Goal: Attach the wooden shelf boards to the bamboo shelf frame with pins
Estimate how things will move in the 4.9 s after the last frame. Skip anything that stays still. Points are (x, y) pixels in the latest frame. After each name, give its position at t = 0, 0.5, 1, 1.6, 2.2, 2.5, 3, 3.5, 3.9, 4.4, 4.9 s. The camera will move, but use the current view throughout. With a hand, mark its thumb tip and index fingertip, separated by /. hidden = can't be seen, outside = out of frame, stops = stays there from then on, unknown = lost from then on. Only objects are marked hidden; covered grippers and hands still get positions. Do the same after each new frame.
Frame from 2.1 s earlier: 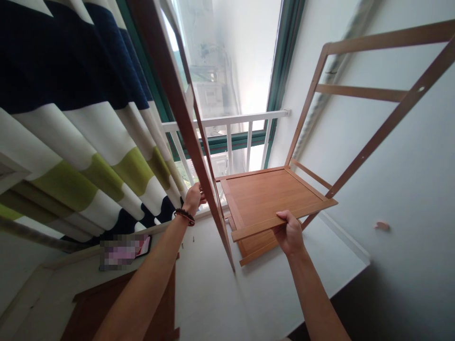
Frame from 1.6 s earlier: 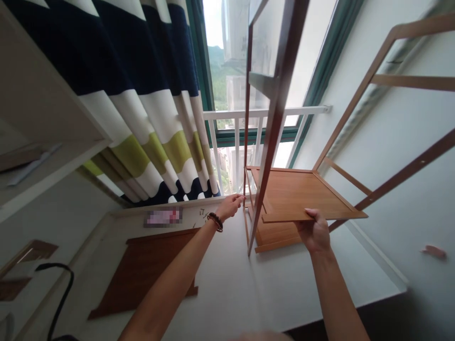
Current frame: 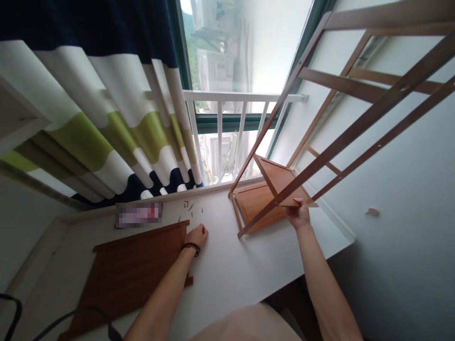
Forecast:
metal screw pin: hidden hidden hidden hidden hidden hidden hidden (187, 205) (208, 209) stops
left hand: (206, 230)/(205, 234) (206, 231)/(205, 234) (206, 231)/(205, 234) (189, 227)/(188, 228) (160, 232)/(155, 225) (156, 230)/(148, 222) (156, 229)/(149, 223) (188, 210)/(192, 206) (208, 209)/(211, 207) unknown
right hand: (294, 200)/(298, 199) (292, 201)/(295, 201) (299, 203)/(287, 203) (226, 250)/(227, 252) (207, 234)/(207, 236) (207, 229)/(207, 235) (207, 229)/(206, 237) (217, 218)/(216, 220) (215, 226)/(217, 232) (214, 232)/(218, 238) (214, 230)/(218, 236)

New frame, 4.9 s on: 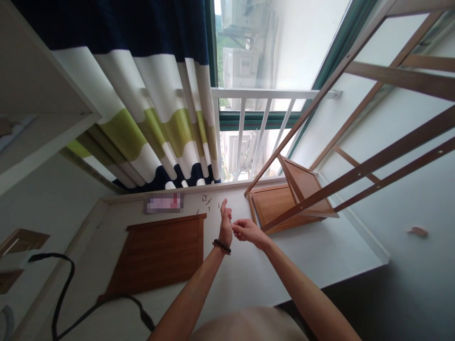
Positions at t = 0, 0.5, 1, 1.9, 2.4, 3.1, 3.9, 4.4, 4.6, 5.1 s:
bamboo shelf frame: (348, 137) (348, 137) (348, 137) (348, 137) (350, 134) (353, 128) (346, 118) (341, 111) stops
small metal hex key: (232, 224) (235, 218) (252, 189) (267, 158) (259, 154) (255, 153) stops
metal screw pin: (226, 204) (230, 207) (254, 190) (273, 157) (264, 153) (261, 152) stops
left hand: (224, 209)/(226, 200) (232, 210)/(233, 203) (251, 187)/(249, 185) (267, 156)/(262, 156) (258, 156)/(254, 156) (253, 153)/(251, 154) (257, 152)/(256, 154) (258, 153)/(256, 155) (258, 154)/(256, 156) (252, 149)/(249, 151)
right hand: (230, 226)/(234, 232) (236, 218)/(237, 224) (260, 195)/(258, 201) (293, 146)/(288, 152) unknown

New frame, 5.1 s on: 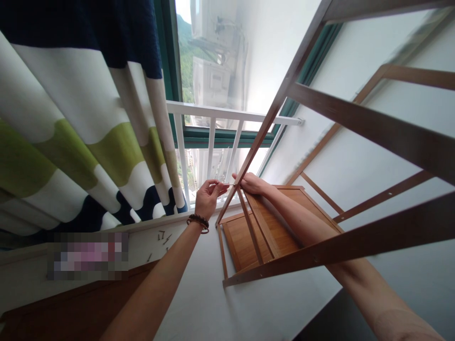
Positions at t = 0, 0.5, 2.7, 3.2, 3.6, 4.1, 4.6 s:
left hand: (223, 185)/(220, 185) (227, 190)/(225, 188) (227, 193)/(230, 188) (226, 193)/(227, 184) (221, 192)/(223, 189) (223, 188)/(223, 188) (228, 188)/(225, 181)

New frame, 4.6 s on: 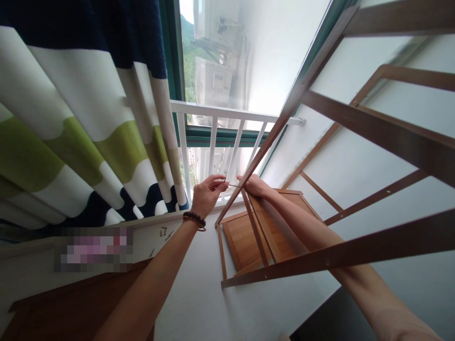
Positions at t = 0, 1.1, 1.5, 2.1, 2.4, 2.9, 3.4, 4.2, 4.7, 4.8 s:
left hand: (229, 185)/(226, 178) (228, 194)/(229, 187) (229, 191)/(228, 184) (228, 191)/(231, 188) (228, 188)/(225, 179) (228, 192)/(231, 197) (230, 190)/(231, 183) (229, 188)/(228, 184) (230, 185)/(226, 179) (229, 185)/(228, 180)

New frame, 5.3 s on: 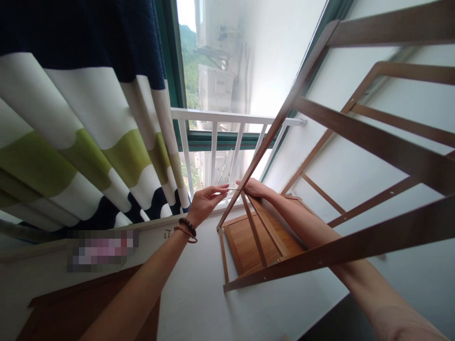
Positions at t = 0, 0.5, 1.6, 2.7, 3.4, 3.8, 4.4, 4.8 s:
left hand: (227, 194)/(229, 192) (229, 193)/(229, 188) (230, 187)/(229, 188) (227, 194)/(232, 186) (229, 189)/(232, 191) stops

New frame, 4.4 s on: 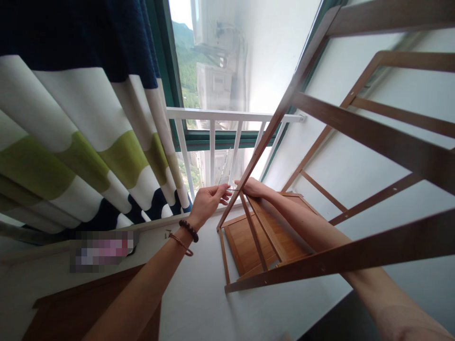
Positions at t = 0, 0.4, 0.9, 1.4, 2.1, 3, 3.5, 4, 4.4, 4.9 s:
light brown wooden shelf board: (288, 231) (290, 232) (289, 231) (290, 231) (289, 232) (291, 233) (288, 231) (281, 230) (280, 231) (276, 227)
small metal hex key: (230, 189) (231, 191) (228, 191) (229, 190) (230, 191) (234, 191) (233, 189) (228, 189) (231, 221) (246, 223)
left hand: (228, 186)/(231, 190) (229, 189)/(234, 197) (226, 194)/(229, 193) (225, 187)/(228, 201) (226, 194)/(230, 194) (227, 195)/(233, 191) (230, 192)/(233, 185) (222, 194)/(227, 191) (228, 223)/(234, 222) (247, 221)/(249, 224)
right hand: (237, 184)/(242, 189) (238, 185)/(243, 189) (237, 185)/(243, 189) (236, 184)/(242, 189) (237, 184)/(243, 189) (238, 185)/(242, 192) (238, 188)/(238, 193) (239, 189)/(237, 193) (237, 193)/(235, 188) (241, 182)/(242, 192)

